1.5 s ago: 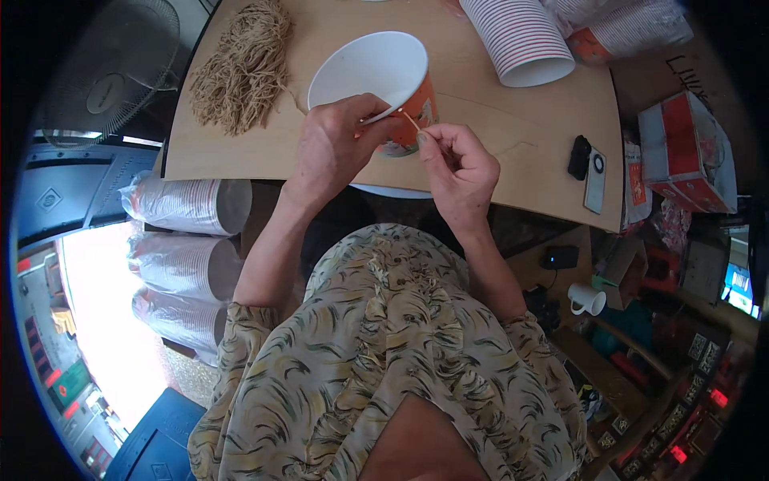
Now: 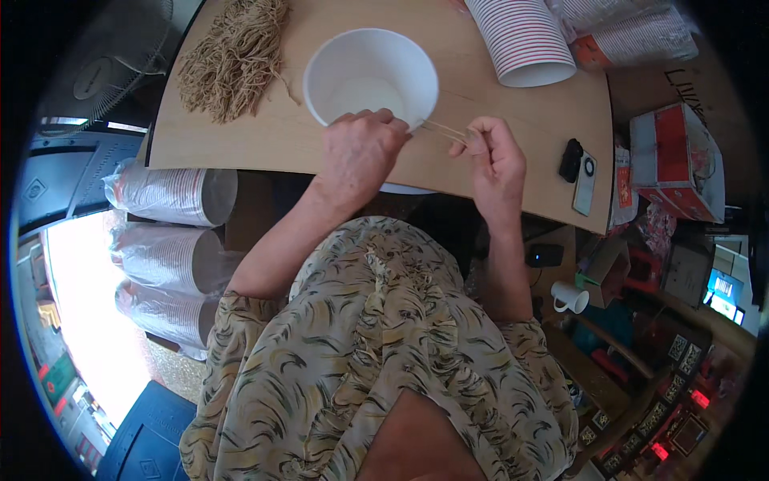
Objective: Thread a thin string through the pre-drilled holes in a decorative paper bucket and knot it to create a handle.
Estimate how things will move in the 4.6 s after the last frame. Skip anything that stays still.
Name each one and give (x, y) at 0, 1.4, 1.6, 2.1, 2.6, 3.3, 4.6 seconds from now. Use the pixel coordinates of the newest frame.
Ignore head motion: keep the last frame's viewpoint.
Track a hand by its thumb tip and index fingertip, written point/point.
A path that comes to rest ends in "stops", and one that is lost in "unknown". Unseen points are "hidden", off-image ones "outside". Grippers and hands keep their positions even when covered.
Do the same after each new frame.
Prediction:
orange paper bucket with white interior: (370, 82) (340, 76) stops
thin tan string: (447, 131) (478, 111) (463, 113) (465, 105) (447, 109) (435, 112) (423, 104)
left hand: (405, 139)/(396, 137) (470, 110)/(461, 122) (462, 97)/(464, 116) (445, 110)/(454, 112) (431, 117)/(436, 103) (422, 115)/(427, 101) (408, 108)/(416, 99)
right hand: (468, 131)/(467, 134) (487, 114)/(482, 109) (484, 114)/(481, 109) (483, 100)/(479, 99) (455, 98)/(447, 101) (435, 103)/(435, 111) (429, 112)/(428, 104)

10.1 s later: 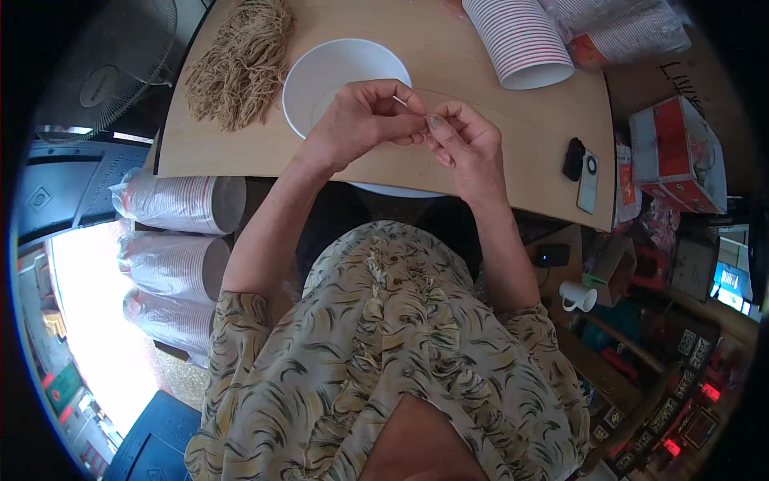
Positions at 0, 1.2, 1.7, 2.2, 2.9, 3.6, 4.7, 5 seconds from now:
orange paper bucket with white interior: (345, 88) (345, 88) (345, 88) (345, 88) (345, 88) (345, 88) (375, 76) (391, 57)
thin tan string: (427, 120) (421, 121) (432, 122) (436, 122) (449, 119) (463, 150) (516, 108) (498, 90)
left hand: (419, 121)/(421, 114) (414, 121)/(416, 116) (421, 123)/(424, 117) (423, 128)/(430, 120) (428, 124)/(437, 101) (436, 150)/(435, 141) (358, 131)/(351, 125) (443, 103)/(439, 86)
right hand: (435, 116)/(429, 119) (497, 107)/(477, 98) (479, 117)/(471, 107) (443, 120)/(438, 121) (471, 113)/(461, 121) (478, 159)/(481, 161) (571, 156)/(550, 148) (526, 111)/(506, 112)

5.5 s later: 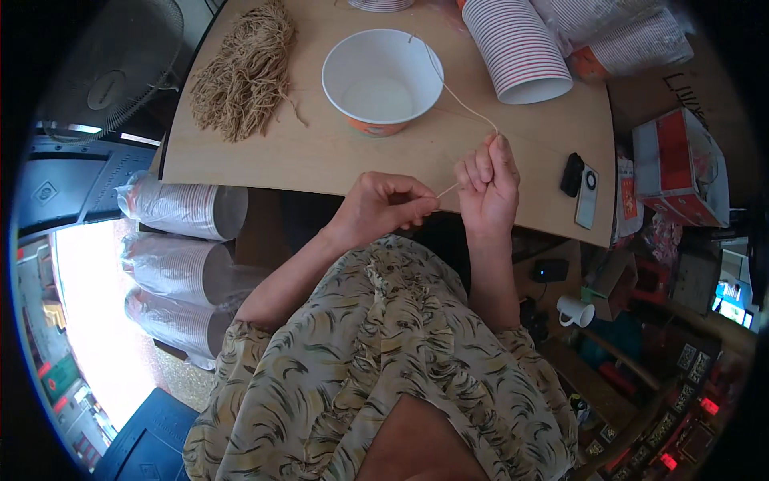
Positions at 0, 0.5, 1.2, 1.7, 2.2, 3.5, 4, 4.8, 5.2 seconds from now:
orange paper bucket with white interior: (382, 82) (382, 82) (382, 82) (380, 111) (382, 124) (381, 114) (380, 113) (371, 109) (370, 105)
thin tan string: (483, 119) (429, 152) (439, 139) (459, 110) (394, 123) (420, 147) (411, 156) (416, 140) (410, 142)
left hand: (432, 205)/(433, 208) (413, 227)/(410, 221) (345, 171)/(345, 156) (355, 110)/(359, 98) (369, 121)/(370, 111) (390, 165)/(397, 154) (400, 173)/(403, 164) (387, 146)/(399, 131) (398, 144)/(400, 137)
right hand: (502, 141)/(489, 139) (422, 193)/(419, 166) (428, 205)/(426, 201) (459, 141)/(468, 135) (394, 136)/(405, 136) (412, 159)/(414, 160) (414, 169)/(410, 169) (413, 146)/(406, 163) (412, 142)/(403, 156)

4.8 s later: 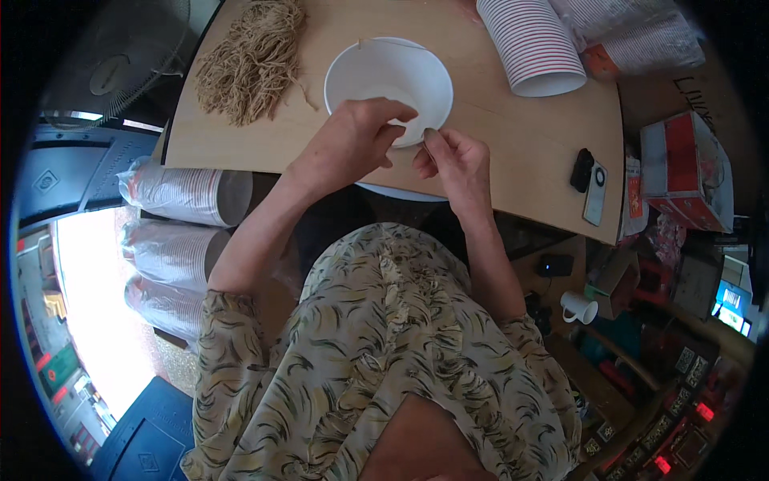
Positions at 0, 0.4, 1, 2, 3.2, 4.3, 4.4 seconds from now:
orange paper bucket with white interior: (388, 91) (387, 89) (378, 90) (373, 98) (393, 105) (431, 123) (432, 123)
thin tan string: (433, 126) (426, 127) (456, 111) (399, 101) (404, 84) (435, 108) (436, 109)
left hand: (404, 130)/(415, 115) (413, 129)/(416, 122) (403, 132)/(401, 128) (389, 98)/(392, 91) (396, 104)/(408, 109) (419, 111)/(424, 124) (421, 112)/(426, 125)
right hand: (429, 132)/(420, 148) (429, 127)/(418, 142) (481, 80)/(483, 67) (405, 114)/(402, 106) (414, 135)/(389, 122) (469, 113)/(454, 86) (469, 113)/(454, 87)

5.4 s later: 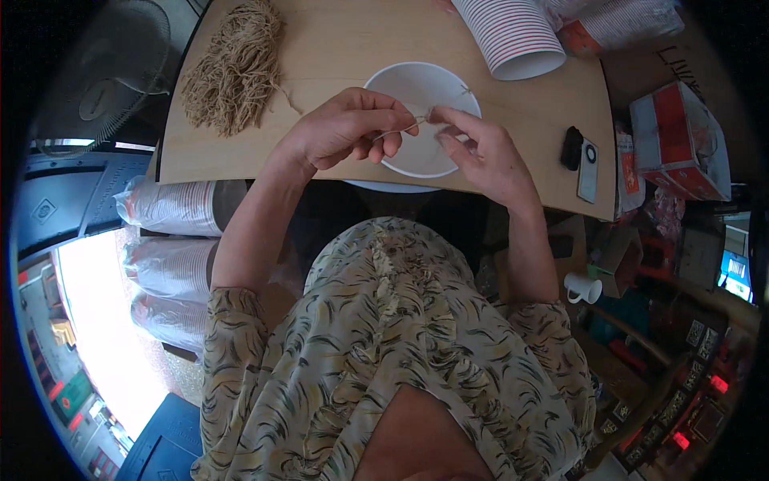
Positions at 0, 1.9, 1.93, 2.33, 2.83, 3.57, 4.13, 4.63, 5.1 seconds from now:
orange paper bucket with white interior: (423, 119) (407, 114) stops
thin tan string: (415, 123) (431, 108) (432, 107) (419, 94) (416, 90) (409, 94) (411, 99) (412, 110) (418, 111)
left hand: (407, 117)/(413, 131) (423, 109)/(432, 127) (422, 109)/(432, 127) (404, 101)/(409, 105) (397, 102)/(401, 100) (399, 108)/(400, 98) (395, 101)/(401, 95) (402, 108)/(406, 103) (409, 120)/(409, 108)
right hand: (445, 136)/(435, 123) (451, 105)/(450, 102) (451, 103)/(449, 100) (436, 88)/(430, 88) (431, 76)/(423, 79) (415, 90)/(409, 97) (428, 114)/(431, 93) (421, 115)/(423, 109) (425, 106)/(420, 111)

